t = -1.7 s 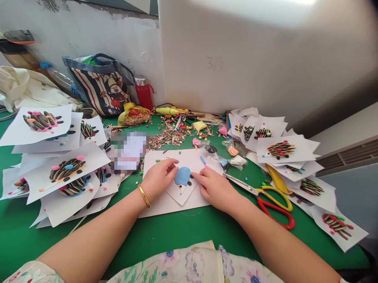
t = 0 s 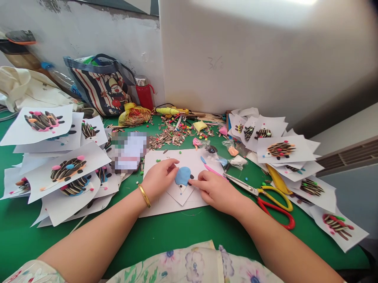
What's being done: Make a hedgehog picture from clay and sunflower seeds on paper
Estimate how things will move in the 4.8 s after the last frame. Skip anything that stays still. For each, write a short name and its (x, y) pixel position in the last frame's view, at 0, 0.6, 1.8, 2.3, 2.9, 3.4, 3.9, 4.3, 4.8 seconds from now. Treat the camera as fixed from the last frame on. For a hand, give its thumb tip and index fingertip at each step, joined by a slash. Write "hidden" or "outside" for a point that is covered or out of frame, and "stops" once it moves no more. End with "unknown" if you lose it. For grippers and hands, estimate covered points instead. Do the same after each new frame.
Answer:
pink plastic clay knife: (210, 168) (210, 169) (196, 176) (197, 176) (194, 180) (194, 180) (194, 178) (194, 181) (194, 182)
left hand: (176, 168)/(180, 163) (181, 174)/(182, 165) (190, 198)/(193, 182) (190, 198)/(193, 181) (188, 198)/(192, 169) stops
right hand: (202, 189)/(188, 182) (213, 171)/(214, 170) (202, 179)/(197, 177) (202, 179)/(197, 178) (201, 183)/(198, 184) (202, 183)/(198, 184) (201, 182)/(200, 185) (201, 184)/(198, 186) (201, 186)/(196, 186)

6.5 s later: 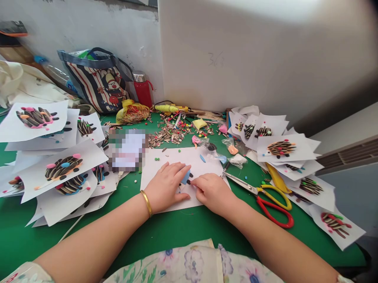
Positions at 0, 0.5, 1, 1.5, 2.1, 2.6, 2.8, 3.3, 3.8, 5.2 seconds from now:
pink plastic clay knife: (192, 183) (194, 183) (197, 176) (196, 176) (200, 173) (194, 184) (194, 184) (206, 170) hidden (198, 178)
left hand: (187, 196)/(191, 168) (188, 196)/(191, 168) (188, 197)/(191, 172) (188, 197)/(191, 175) (188, 196)/(193, 177) (188, 197)/(192, 170) (189, 197)/(192, 169) (186, 193)/(189, 164) (181, 195)/(188, 160) (179, 176)/(186, 170)
right hand: (199, 187)/(191, 185) (199, 186)/(192, 184) (203, 180)/(195, 178) (201, 177)/(194, 175) (207, 176)/(198, 174) (200, 185)/(192, 183) (201, 186)/(192, 184) (213, 172)/(207, 171) (202, 180)/(194, 174) (199, 179)/(197, 178)

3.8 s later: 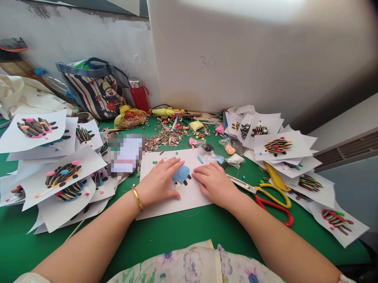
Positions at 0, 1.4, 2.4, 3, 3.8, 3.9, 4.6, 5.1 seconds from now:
pink plastic clay knife: hidden (195, 180) (190, 185) (191, 185) (194, 179) (194, 179) (202, 170) hidden
left hand: (179, 198)/(185, 163) (176, 179)/(183, 173) (178, 181)/(184, 173) (178, 181)/(184, 172) (178, 181)/(184, 173) (178, 181)/(184, 173) (178, 183)/(184, 170) (181, 191)/(185, 162)
right hand: (200, 181)/(191, 176) (197, 181)/(195, 180) (196, 187)/(191, 188) (197, 187)/(192, 188) (198, 180)/(193, 181) (199, 180)/(193, 180) (207, 173)/(200, 170) (204, 175)/(197, 173)

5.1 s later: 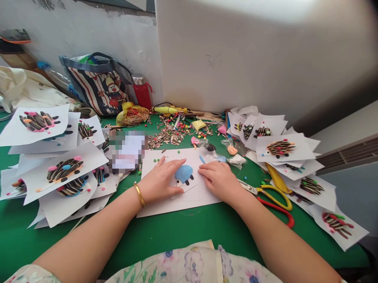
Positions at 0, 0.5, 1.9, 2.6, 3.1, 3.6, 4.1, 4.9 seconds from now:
left hand: (183, 190)/(187, 161) (183, 186)/(187, 163) (154, 143)/(155, 138) (167, 126)/(168, 123) (181, 120)/(178, 121) (195, 132)/(190, 133) (200, 147)/(197, 149) (178, 132)/(173, 134)
right hand: (206, 175)/(199, 173) (204, 177)/(199, 177) (205, 178)/(200, 175) (204, 178)/(200, 174) (204, 177)/(200, 174) (206, 172)/(201, 167) (212, 161)/(211, 163) (221, 161)/(220, 160)

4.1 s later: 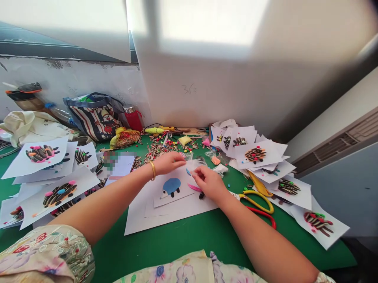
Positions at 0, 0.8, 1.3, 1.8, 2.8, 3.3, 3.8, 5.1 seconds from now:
handful of sunflower seeds: hidden hidden (152, 144) (151, 149) (151, 165) (151, 160) hidden (153, 174)
left hand: (184, 162)/(183, 164) (166, 149)/(163, 152) (157, 137)/(156, 141) unknown
right hand: (194, 174)/(194, 176) (204, 172)/(204, 172) (201, 172)/(201, 172) (204, 172)/(206, 174) (195, 174)/(192, 169) (155, 164)/(152, 163) (144, 155)/(143, 155) (181, 183)/(178, 184)

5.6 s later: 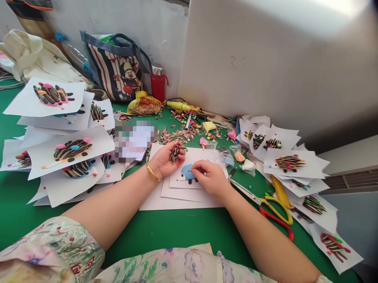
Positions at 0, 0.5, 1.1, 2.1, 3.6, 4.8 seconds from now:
right hand: (193, 171)/(192, 173) (192, 171)/(187, 171) (190, 172)/(185, 173) (190, 172)/(185, 171) (192, 175)/(188, 177) (186, 149)/(182, 151)

